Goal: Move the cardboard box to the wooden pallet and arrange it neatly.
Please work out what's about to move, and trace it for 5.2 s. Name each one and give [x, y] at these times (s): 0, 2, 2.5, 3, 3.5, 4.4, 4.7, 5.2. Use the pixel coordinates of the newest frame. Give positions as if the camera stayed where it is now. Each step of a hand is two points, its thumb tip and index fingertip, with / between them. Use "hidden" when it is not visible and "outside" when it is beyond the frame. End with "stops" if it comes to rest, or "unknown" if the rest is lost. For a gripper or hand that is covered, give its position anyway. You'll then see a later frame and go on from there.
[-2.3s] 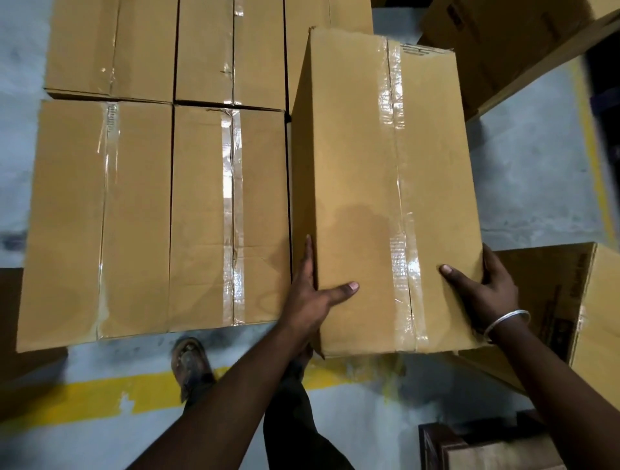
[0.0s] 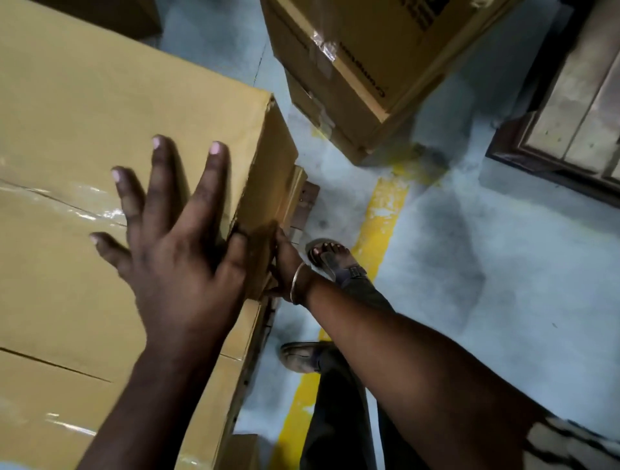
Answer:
yellowish taped cardboard box: [126, 194] hidden [170, 166] [181, 116] [178, 32] hidden hidden [188, 73]

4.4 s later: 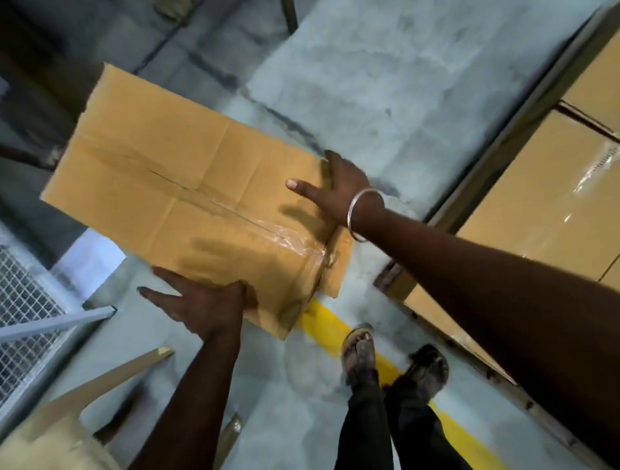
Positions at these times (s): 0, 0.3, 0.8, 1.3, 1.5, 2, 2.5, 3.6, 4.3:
creased taped cardboard box: [199, 199] [198, 199] [254, 231] hidden hidden outside outside outside outside
left hand: [242, 277]/[157, 270] [246, 286]/[237, 282] [185, 325]/[171, 316] outside outside outside outside outside outside
right hand: [287, 182]/[327, 154] [302, 211]/[330, 180] [373, 299]/[407, 238] unknown

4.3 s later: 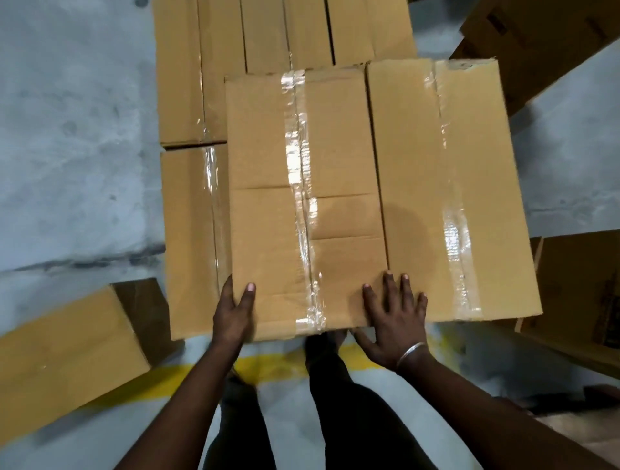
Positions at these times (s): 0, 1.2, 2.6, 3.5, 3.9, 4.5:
cross-taped cardboard box: [68, 354] [85, 356] [33, 324] [177, 245] [175, 245] [179, 231]
left hand: [251, 283]/[236, 273] [86, 401]/[91, 405] outside [80, 302]/[79, 280] [88, 302]/[87, 282] [97, 289]/[95, 268]
right hand: [355, 333]/[368, 293] [78, 339]/[66, 314] outside [203, 334]/[228, 311] [202, 389]/[230, 325] [233, 356]/[255, 326]

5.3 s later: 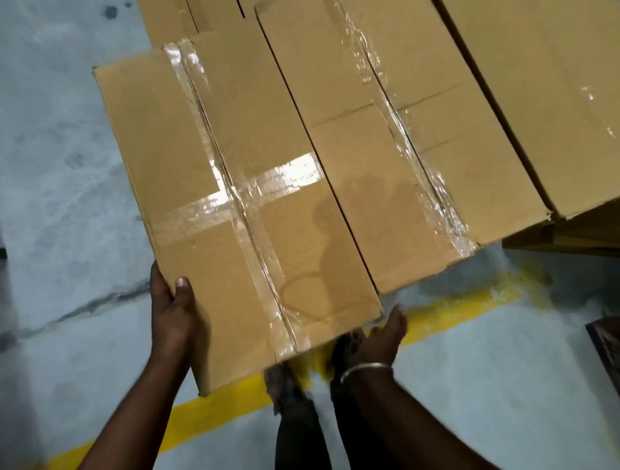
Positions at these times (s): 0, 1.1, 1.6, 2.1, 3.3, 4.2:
cross-taped cardboard box: [237, 208] [226, 155] stops
left hand: [181, 279]/[168, 258] [168, 433]/[152, 372] [358, 403]/[333, 334] outside outside outside
right hand: [393, 307]/[385, 305] [442, 431]/[425, 423] outside outside outside outside

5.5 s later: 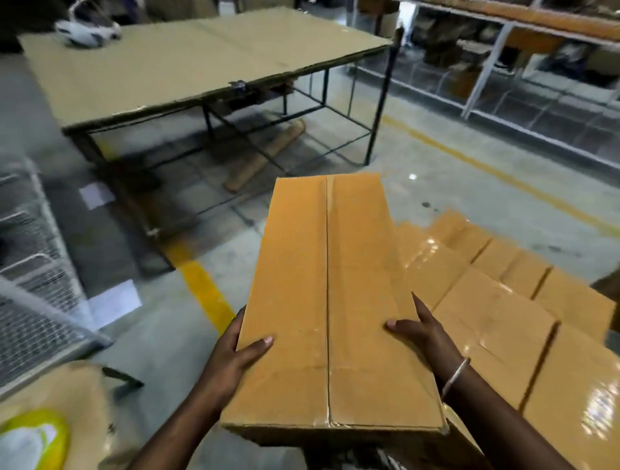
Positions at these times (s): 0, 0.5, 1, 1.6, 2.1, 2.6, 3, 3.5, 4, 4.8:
orange-brown cardboard box: [329, 300] [276, 205] [285, 142] [356, 114] [412, 92] [472, 80] [528, 95] [592, 116] outside outside
left hand: [271, 338]/[262, 307] [234, 216]/[225, 202] [248, 141]/[248, 129] [329, 98]/[331, 97] [389, 76]/[393, 73] [453, 59]/[462, 53] [512, 72]/[524, 65] [583, 81]/[596, 85] outside outside
right hand: [388, 332]/[388, 289] [316, 208]/[317, 195] [307, 144]/[315, 140] [369, 109]/[379, 116] [423, 85]/[434, 91] [477, 71]/[490, 81] [531, 88]/[545, 94] [588, 94]/[603, 110] outside outside

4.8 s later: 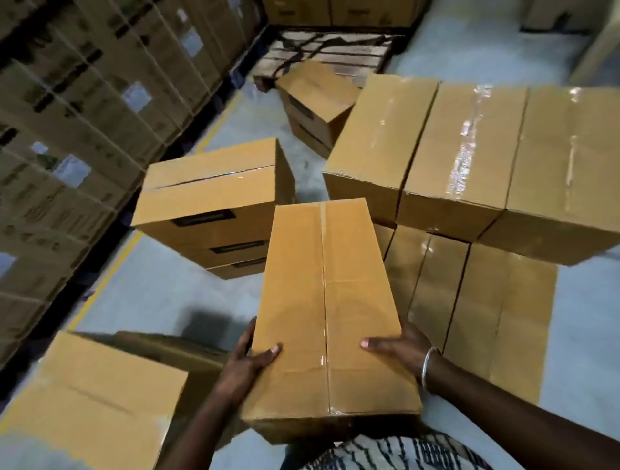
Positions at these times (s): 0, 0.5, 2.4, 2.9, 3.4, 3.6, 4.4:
orange-brown cardboard box: [327, 305] [310, 268] hidden [325, 284] [334, 261] stops
left hand: [284, 350]/[260, 318] [268, 288]/[266, 267] unknown
right hand: [360, 349]/[370, 321] [306, 315]/[339, 304] unknown

